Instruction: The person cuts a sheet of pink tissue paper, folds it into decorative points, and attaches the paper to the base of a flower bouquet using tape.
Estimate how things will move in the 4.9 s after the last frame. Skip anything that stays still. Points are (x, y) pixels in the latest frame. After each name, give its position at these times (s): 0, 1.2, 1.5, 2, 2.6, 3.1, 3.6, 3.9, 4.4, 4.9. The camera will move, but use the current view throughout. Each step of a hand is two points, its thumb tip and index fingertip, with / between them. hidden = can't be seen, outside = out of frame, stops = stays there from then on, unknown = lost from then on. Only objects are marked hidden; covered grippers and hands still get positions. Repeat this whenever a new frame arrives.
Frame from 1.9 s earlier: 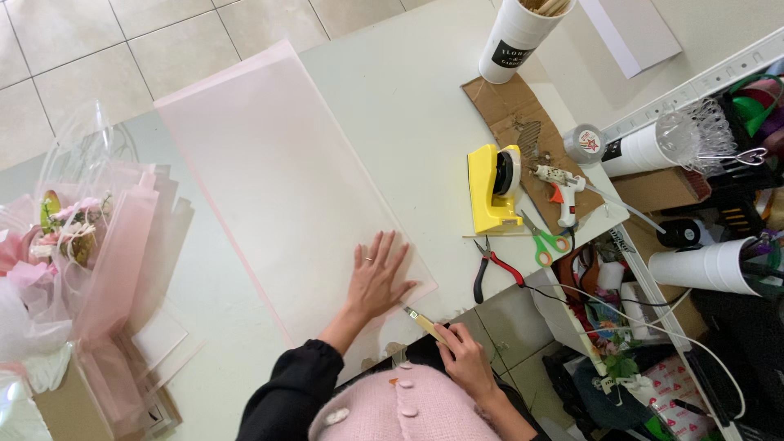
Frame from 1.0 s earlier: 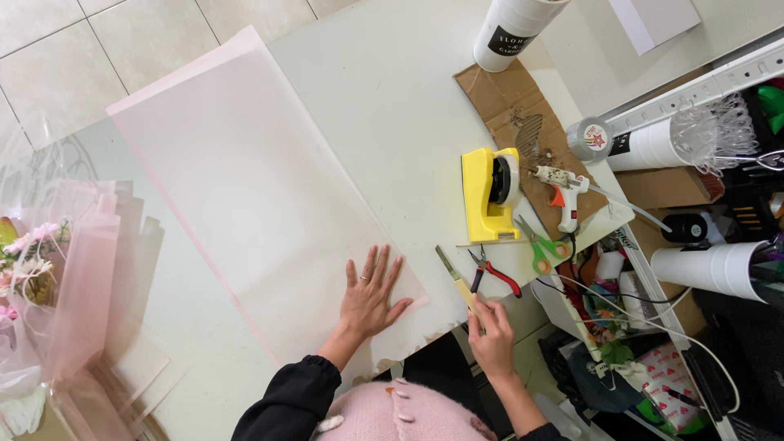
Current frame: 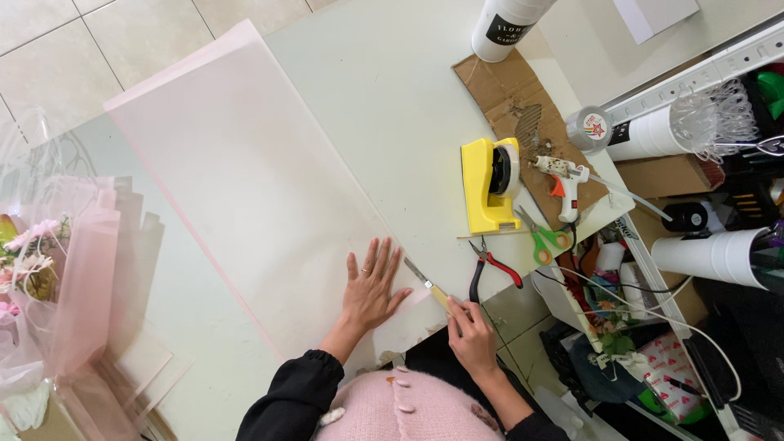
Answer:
utility knife with cream handle: (439, 294) (301, 35) (398, 119) (426, 142) stops
translucent pink wrapping sheet: (263, 198) (263, 198) (263, 198) (276, 209) (299, 240) (332, 252) (349, 272) (386, 279) (428, 231) (324, 216)
left hand: (412, 290)/(399, 248) (409, 287)/(395, 245) (411, 286)/(398, 246) (302, 290)/(276, 280) (309, 316)/(243, 268) (301, 272)/(268, 255) (295, 264)/(271, 246) (337, 244)/(343, 234) (349, 234)/(339, 209) (255, 273)/(241, 255)
right hand: (450, 314)/(448, 298) (310, 54)/(309, 34) (406, 135)/(408, 119) (365, 217)/(377, 205) (370, 245)/(340, 205) (400, 234)/(379, 208) (380, 258)/(363, 243) (408, 308)/(388, 292) (507, 251)/(516, 208) (463, 229)/(477, 201)

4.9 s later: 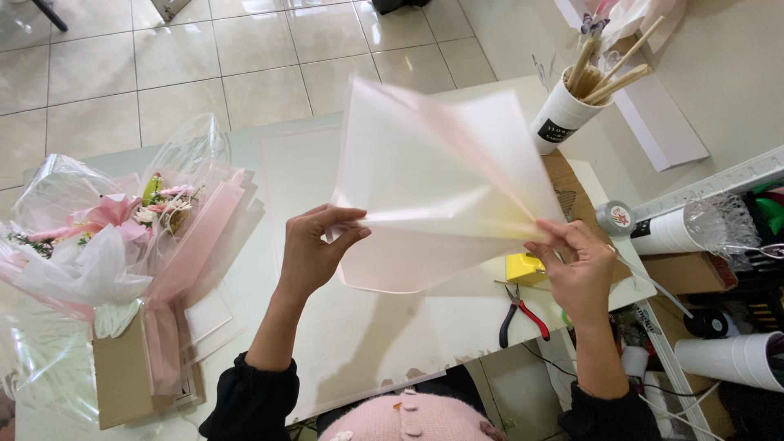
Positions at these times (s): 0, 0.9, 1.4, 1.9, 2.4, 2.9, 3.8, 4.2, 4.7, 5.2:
utility knife with cream handle: (482, 204) (482, 204) (482, 204) (482, 204) (482, 204) (459, 211) (468, 378) (469, 371) (465, 359) (456, 321)
translucent pink wrapping sheet: (435, 196) (375, 282) (372, 283) (368, 284) (361, 283) stops
left hand: (370, 231)/(366, 215) (287, 272)/(311, 268) (320, 284)/(322, 291) (306, 289)/(309, 307) (400, 301)/(392, 277) (409, 306)/(405, 275) (431, 317)/(426, 279) (434, 322)/(428, 279) stops
right hand: (523, 242)/(538, 221) (425, 271)/(430, 256) (413, 269)/(431, 253) (410, 272)/(425, 252) (399, 269)/(422, 254) (456, 216)/(460, 213) (465, 389)/(468, 378) (465, 381)/(469, 370) (465, 370)/(468, 359) (457, 333)/(459, 323)

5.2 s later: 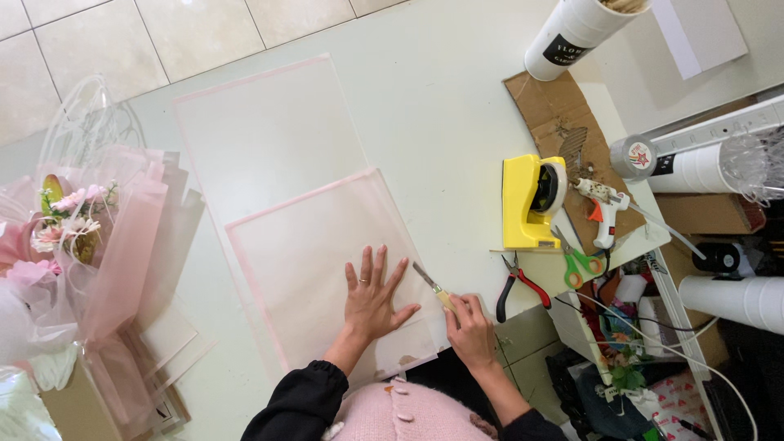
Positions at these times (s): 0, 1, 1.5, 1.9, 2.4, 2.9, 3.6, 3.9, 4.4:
utility knife with cream handle: (445, 300) (459, 162) stops
translucent pink wrapping sheet: (333, 282) (352, 254) (361, 259) (382, 229) (357, 277) (370, 271) (365, 261) (378, 255) (381, 253)
left hand: (421, 306)/(407, 258) (377, 301)/(358, 281) (310, 325)/(292, 284) (356, 327)/(337, 264) (303, 303)/(293, 288) (317, 314)/(300, 280) (361, 280)/(355, 258) (382, 277)/(375, 248) (385, 277)/(377, 249)
right hand: (447, 308)/(449, 297) (408, 226)/(418, 218) (423, 250)/(437, 230) (428, 257)/(407, 249) (402, 272)/(410, 251) (439, 246)/(451, 223) (389, 256)/(396, 237) (399, 249)/(409, 229) (402, 250)/(413, 228)

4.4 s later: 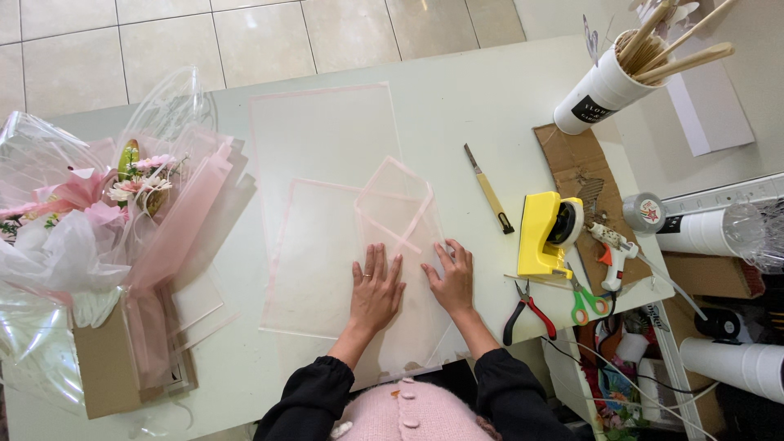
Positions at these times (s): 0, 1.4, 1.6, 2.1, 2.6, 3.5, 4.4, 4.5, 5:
right hand: (423, 262)/(436, 244) (425, 262)/(442, 242) (521, 255)/(534, 247) (583, 235)/(584, 244) (539, 292)/(543, 298) (407, 238)/(419, 234) (409, 220)/(424, 228) (446, 212)/(455, 227) (560, 257)/(561, 263)

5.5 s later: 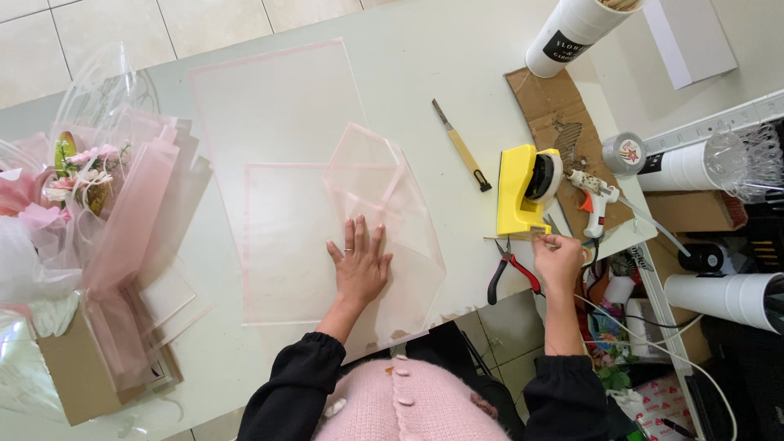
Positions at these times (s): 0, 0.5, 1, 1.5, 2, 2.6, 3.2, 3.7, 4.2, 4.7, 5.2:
translucent pink wrapping sheet: (386, 233) (384, 230) (382, 228) (386, 229) (388, 232) (372, 225) (330, 239) (323, 244) (358, 238) (365, 236) (436, 222)
wrapped flower bouquet with cardboard base: (37, 251) (37, 251) (37, 251) (37, 251) (37, 251) (37, 251) (37, 251) (37, 251) (37, 251) (50, 251) (241, 216)
left hand: (388, 254)/(382, 227) (389, 253)/(382, 226) (389, 254)/(382, 227) (391, 256)/(383, 229) (374, 245)/(335, 217) (366, 245)/(358, 230) (341, 261)/(330, 257) (329, 261)/(328, 266) (122, 317)/(12, 356) (147, 339)/(33, 353) (301, 307)/(220, 305)
right hand: (531, 236)/(537, 236) (402, 248)/(410, 226) (393, 235)/(411, 222) (416, 229)/(442, 213) (411, 233)/(416, 223) (392, 241)/(392, 233) (357, 252)/(355, 251) (344, 246)/(347, 253) (383, 248)/(382, 241) (392, 251)/(388, 237) (458, 243)/(460, 227)

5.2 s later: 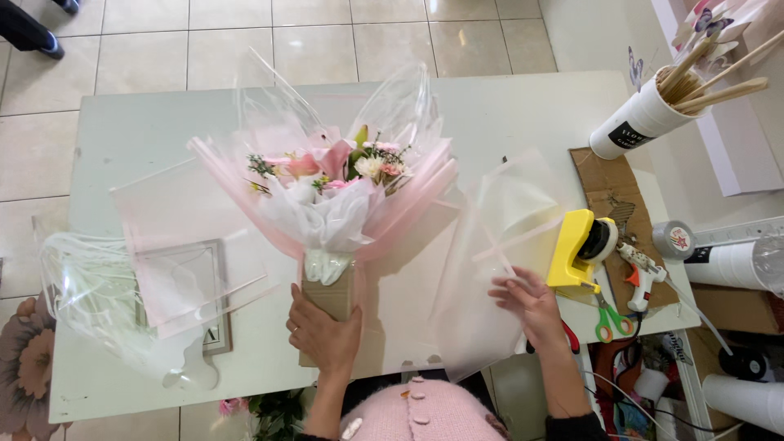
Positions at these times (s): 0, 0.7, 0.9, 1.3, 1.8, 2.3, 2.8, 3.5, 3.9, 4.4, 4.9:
translucent pink wrapping sheet: (496, 257) (486, 239) (490, 237) (501, 243) (512, 251) (510, 255) (496, 260) (502, 229) stops
translucent pink wrapping sheet: (184, 245) (184, 245) (184, 245) (184, 245) (184, 245) (184, 245) (184, 245) (184, 245) (188, 246) (213, 241) (213, 243)
wrapped flower bouquet with cardboard base: (328, 214) (342, 225) stops
left hand: (357, 307)/(291, 286) (461, 259)/(453, 257) (466, 261)/(454, 257) (488, 261)/(474, 267) (497, 260)/(490, 268) (492, 262)/(491, 272) (484, 266)/(481, 273) (284, 305)/(258, 296) (250, 282)/(243, 278) (241, 287)/(234, 289) (226, 292)/(218, 299)
right hand: (508, 284)/(512, 270) (492, 271)/(486, 260) (496, 266)/(490, 260) (496, 265)/(493, 262) (500, 263)/(498, 267) (497, 262)/(496, 274) (485, 272)/(481, 272) (470, 245)/(483, 225) (345, 321)/(384, 284) (399, 297)/(423, 276) (405, 288)/(420, 267)

